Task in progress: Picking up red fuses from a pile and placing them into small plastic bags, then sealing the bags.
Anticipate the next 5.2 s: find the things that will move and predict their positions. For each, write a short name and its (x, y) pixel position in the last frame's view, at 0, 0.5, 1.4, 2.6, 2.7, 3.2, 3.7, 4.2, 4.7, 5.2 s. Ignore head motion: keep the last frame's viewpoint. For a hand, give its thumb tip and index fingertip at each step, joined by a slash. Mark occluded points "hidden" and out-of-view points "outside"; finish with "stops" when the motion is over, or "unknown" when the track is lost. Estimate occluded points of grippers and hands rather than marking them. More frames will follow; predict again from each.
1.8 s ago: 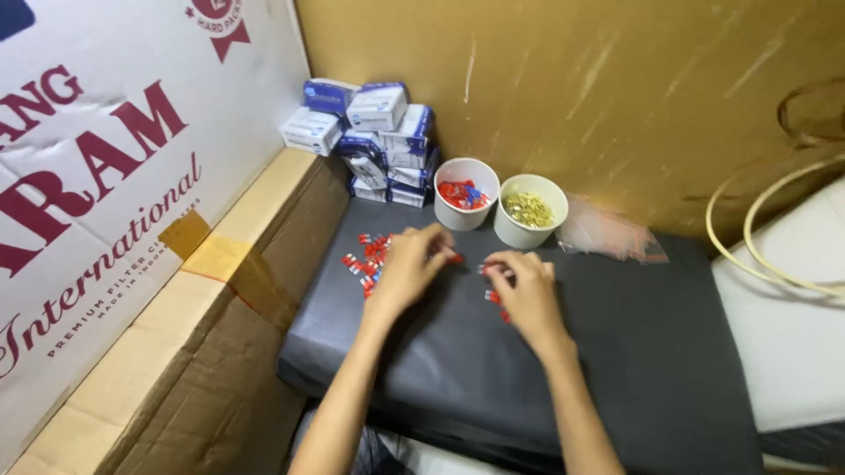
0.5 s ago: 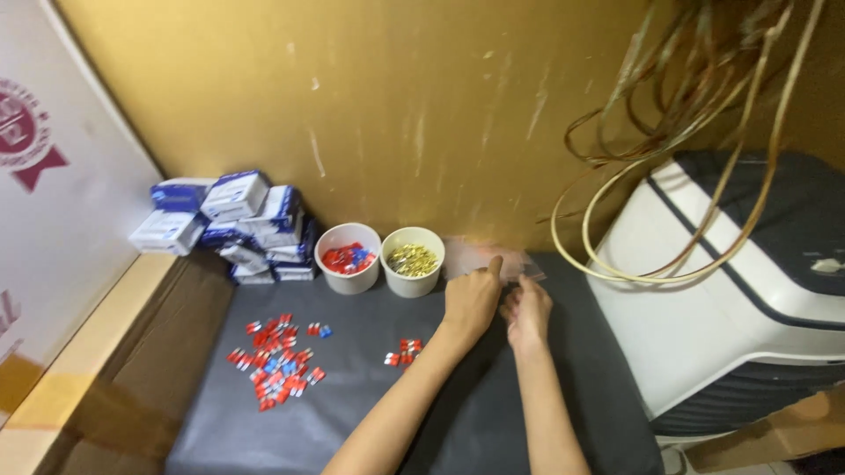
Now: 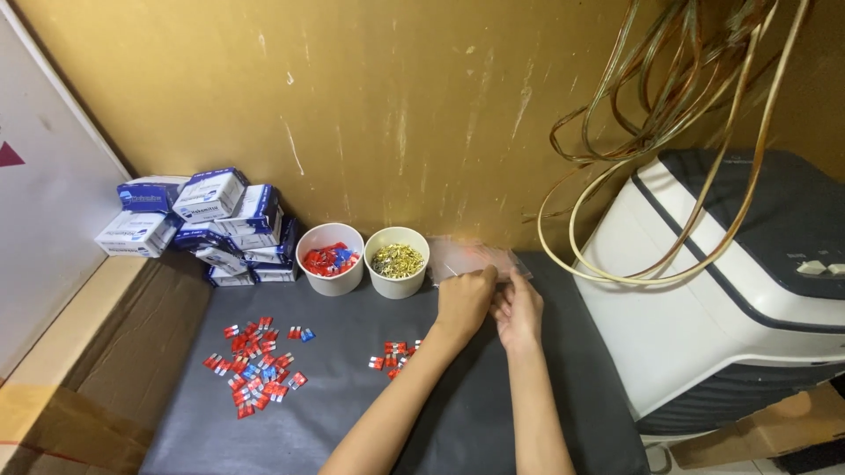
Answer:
small clear zip bag: (502, 276) (417, 330) (391, 336) (396, 329) (395, 329) (392, 325) (369, 313) (379, 317) (381, 327) (378, 327)
left hand: (488, 282)/(487, 284) (391, 307)/(391, 302) (383, 323)/(379, 332) (392, 329)/(385, 341) (393, 329)/(383, 341) (385, 330)/(374, 343) (383, 325)/(372, 345) (390, 334)/(381, 293) (399, 342)/(391, 309) (394, 338)/(388, 315)
right hand: (511, 268)/(513, 289) (433, 304)/(426, 304) (405, 327)/(400, 323) (405, 332)/(406, 327) (402, 330)/(405, 325) (408, 321)/(405, 323) (393, 345)/(382, 331) (394, 318)/(382, 321) (396, 320)/(381, 332) (400, 312)/(383, 323)

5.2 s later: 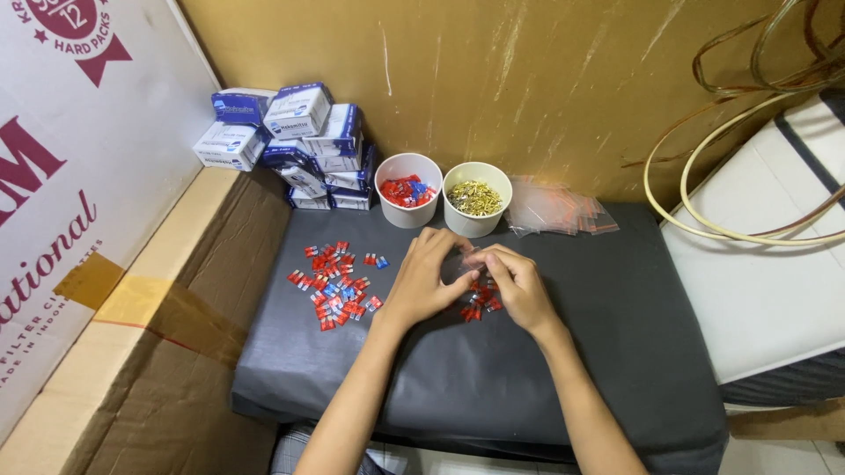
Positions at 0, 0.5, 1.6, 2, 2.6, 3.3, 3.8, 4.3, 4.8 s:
small clear zip bag: (461, 264) (449, 247) (460, 272) (462, 274) (424, 252) (448, 264) (457, 270) (449, 268) (447, 266)
red blade fuse: hidden (466, 285) (510, 243) (478, 251) (430, 263) hidden hidden hidden hidden
red blade fuse: hidden (432, 306) (432, 306) (432, 306) (435, 305) (499, 244) (476, 254) hidden hidden
left hand: (477, 277)/(472, 253) (467, 253)/(462, 230) (462, 255)/(487, 267) (466, 259)/(490, 271) (402, 225)/(442, 223) (446, 240)/(475, 244) (461, 253)/(482, 260) (449, 245)/(477, 248) (447, 243)/(474, 243)
right hand: (488, 251)/(465, 261) (502, 256)/(494, 246) (511, 242)/(520, 233) (494, 252)/(491, 249) (436, 315)/(430, 297) (504, 246)/(508, 244) (488, 254)/(488, 252) (486, 268)/(482, 262) (471, 290)/(479, 281)

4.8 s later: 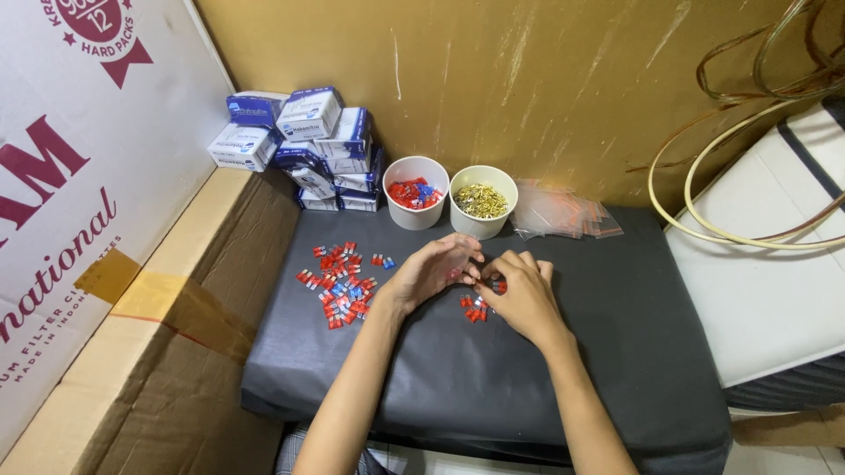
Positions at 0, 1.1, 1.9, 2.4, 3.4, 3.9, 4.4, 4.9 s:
small clear zip bag: (453, 265) (456, 262) (475, 250) (485, 257) (469, 251) stops
red blade fuse: (481, 284) (503, 243) (517, 220) (511, 227) hidden hidden hidden hidden
red blade fuse: (500, 286) (500, 286) (500, 286) (501, 284) (502, 280) (506, 253) (489, 239) hidden
left hand: (454, 242)/(480, 243) (455, 238)/(480, 242) (480, 225)/(504, 238) (489, 236)/(512, 247) (474, 234)/(492, 248) (473, 236)/(495, 248) (477, 241)/(496, 251) (474, 230)/(497, 240)
right hand: (477, 289)/(485, 280) (504, 248)/(508, 242) (522, 218)/(525, 212) (519, 224)/(514, 219) (507, 288)/(504, 277) (507, 259)/(508, 250) (496, 238)/(497, 235) (502, 266)/(499, 259)

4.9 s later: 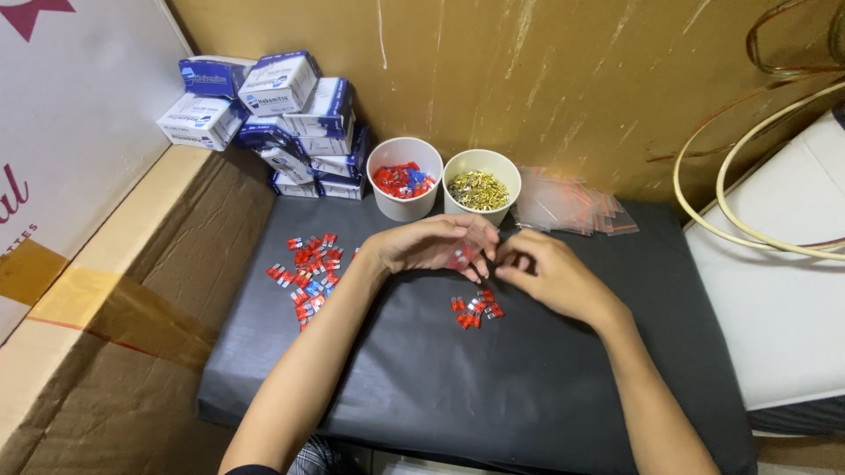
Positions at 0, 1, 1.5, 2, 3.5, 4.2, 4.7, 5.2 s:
red blade fuse: (487, 296) (509, 229) hidden hidden hidden hidden hidden hidden
red blade fuse: (494, 311) (494, 311) (494, 311) (494, 312) (521, 217) (516, 220) (498, 242) hidden
left hand: (469, 230)/(497, 242) (468, 235)/(497, 241) (466, 235)/(496, 241) (455, 226)/(494, 228) (459, 231)/(495, 231) (462, 236)/(496, 237) (474, 246)/(503, 248) (462, 233)/(498, 235)
right hand: (501, 272)/(499, 263) (516, 229)/(519, 228) (509, 232)/(506, 225) (501, 321)/(494, 296) (524, 220)/(529, 222) (525, 220)/(528, 220) (504, 238)/(503, 237) (485, 295)/(484, 286)

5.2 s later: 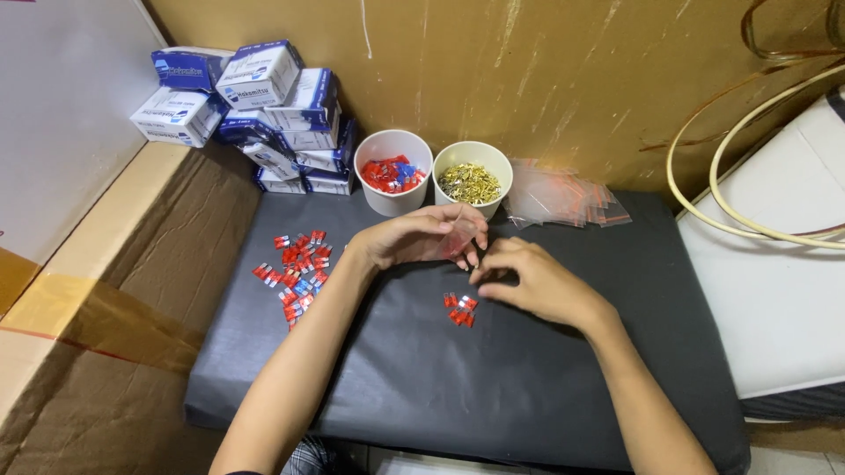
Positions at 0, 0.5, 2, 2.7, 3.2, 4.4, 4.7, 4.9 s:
small clear zip bag: (457, 237) (457, 240) (455, 241) (450, 235) (455, 240) (462, 259) (464, 251) (455, 244)
red blade fuse: (450, 300) (450, 300) (450, 300) (455, 298) (494, 232) hidden hidden hidden
left hand: (451, 228)/(488, 228) (451, 229)/(487, 229) (451, 228)/(486, 233) (444, 219)/(481, 225) (451, 226)/(484, 231) (472, 255)/(487, 262) (465, 242)/(486, 253) (457, 225)/(486, 237)
right hand: (476, 291)/(475, 282) (472, 310)/(473, 294) (462, 300)/(451, 288) (461, 304)/(456, 294) (497, 238)/(503, 232) (469, 273)/(472, 279) (485, 254)/(478, 245) (514, 231)/(510, 228)

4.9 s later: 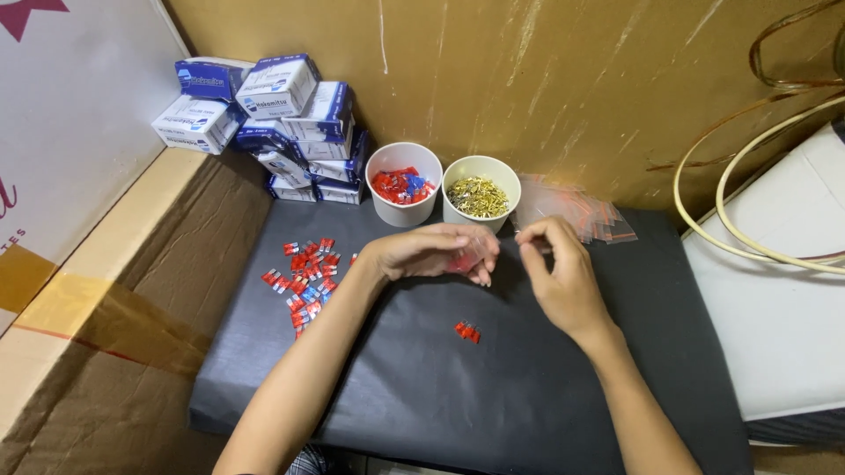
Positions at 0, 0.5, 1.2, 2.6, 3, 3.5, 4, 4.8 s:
red blade fuse: (473, 335) (471, 332) (473, 315) (469, 321) (469, 319) (474, 309) (499, 245) hidden
right hand: (525, 245)/(521, 242) (474, 344)/(475, 323) (482, 312)/(477, 309) (475, 317)/(480, 318) (472, 316)/(478, 317) (476, 318)/(482, 311) (503, 252)/(509, 249) (484, 305)/(478, 300)

